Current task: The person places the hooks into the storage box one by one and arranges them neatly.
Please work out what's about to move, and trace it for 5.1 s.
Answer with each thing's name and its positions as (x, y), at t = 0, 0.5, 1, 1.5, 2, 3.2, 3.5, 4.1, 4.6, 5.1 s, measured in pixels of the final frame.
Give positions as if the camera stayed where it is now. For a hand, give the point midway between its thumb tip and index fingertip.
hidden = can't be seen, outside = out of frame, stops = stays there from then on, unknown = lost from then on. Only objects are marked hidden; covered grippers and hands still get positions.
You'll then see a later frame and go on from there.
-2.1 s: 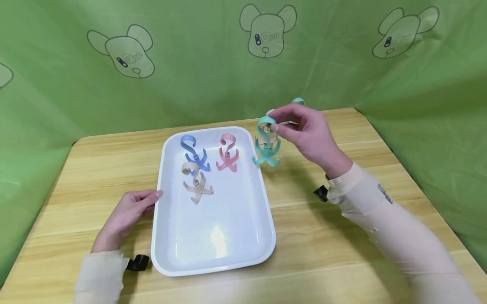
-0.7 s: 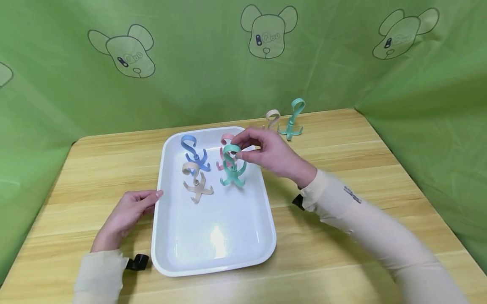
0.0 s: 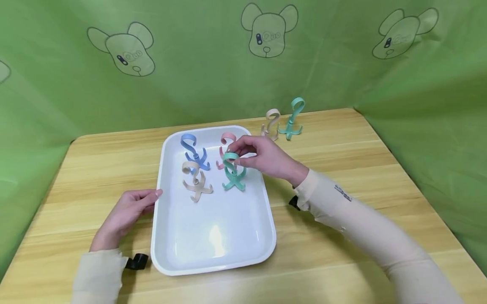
right hand: (245, 157) (247, 158) (249, 153) (256, 145) (273, 125) (285, 110) (285, 111) stops

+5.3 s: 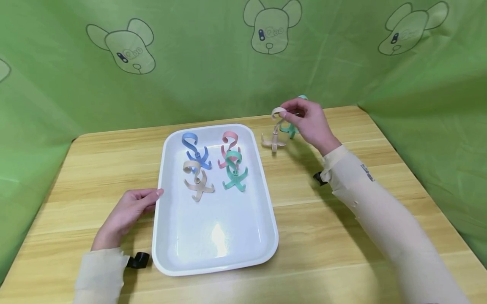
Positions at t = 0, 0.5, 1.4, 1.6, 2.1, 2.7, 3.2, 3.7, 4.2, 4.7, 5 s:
beige plastic four-claw hook: (275, 133) (278, 135) (280, 136) (281, 138) (280, 144) (274, 157) (264, 171) (248, 183) (229, 191) (214, 198) (210, 203)
right hand: (291, 111) (292, 113) (296, 113) (297, 115) (297, 121) (291, 133) (280, 148) (260, 163) (239, 169) (221, 181) (215, 187)

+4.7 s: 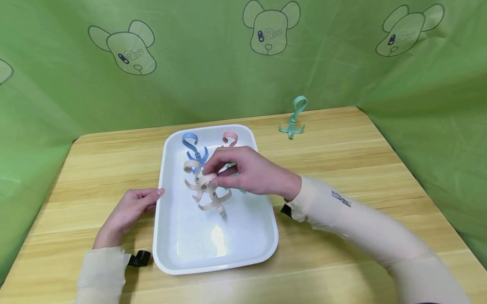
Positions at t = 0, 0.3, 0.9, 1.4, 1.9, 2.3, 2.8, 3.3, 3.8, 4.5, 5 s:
beige plastic four-claw hook: (214, 198) (210, 203) (203, 209) (204, 213) stops
right hand: (221, 179) (215, 186) (206, 194) (206, 200) (208, 199) (227, 180) (256, 147) (286, 121) (304, 102) (314, 93) (311, 97)

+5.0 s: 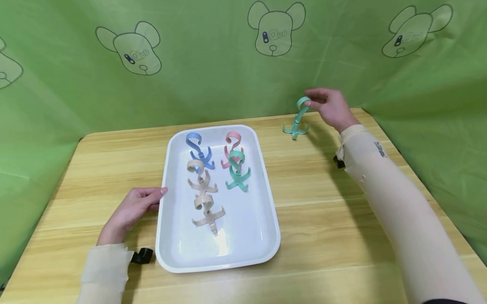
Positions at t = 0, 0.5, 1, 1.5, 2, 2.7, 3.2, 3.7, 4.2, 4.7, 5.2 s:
green plastic four-claw hook: (297, 121) (298, 122) (301, 121) (306, 119) (305, 121) (302, 126) (293, 136) (281, 153) (270, 167) (256, 183) (246, 195)
right hand: (315, 98) (316, 104) (318, 101) (322, 98) (321, 99) (318, 103) (310, 110) (296, 127) (284, 143) (266, 162) (254, 177)

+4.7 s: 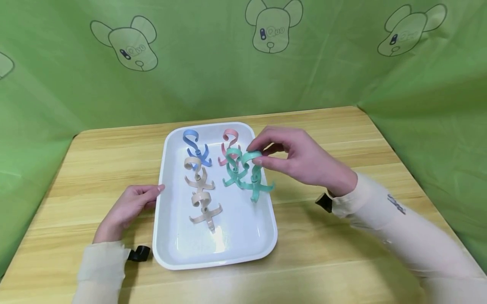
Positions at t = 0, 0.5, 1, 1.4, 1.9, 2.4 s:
green plastic four-claw hook: (255, 178) (244, 191) (240, 200) stops
right hand: (264, 158) (251, 174) (247, 185) (247, 189) (249, 190) (252, 188)

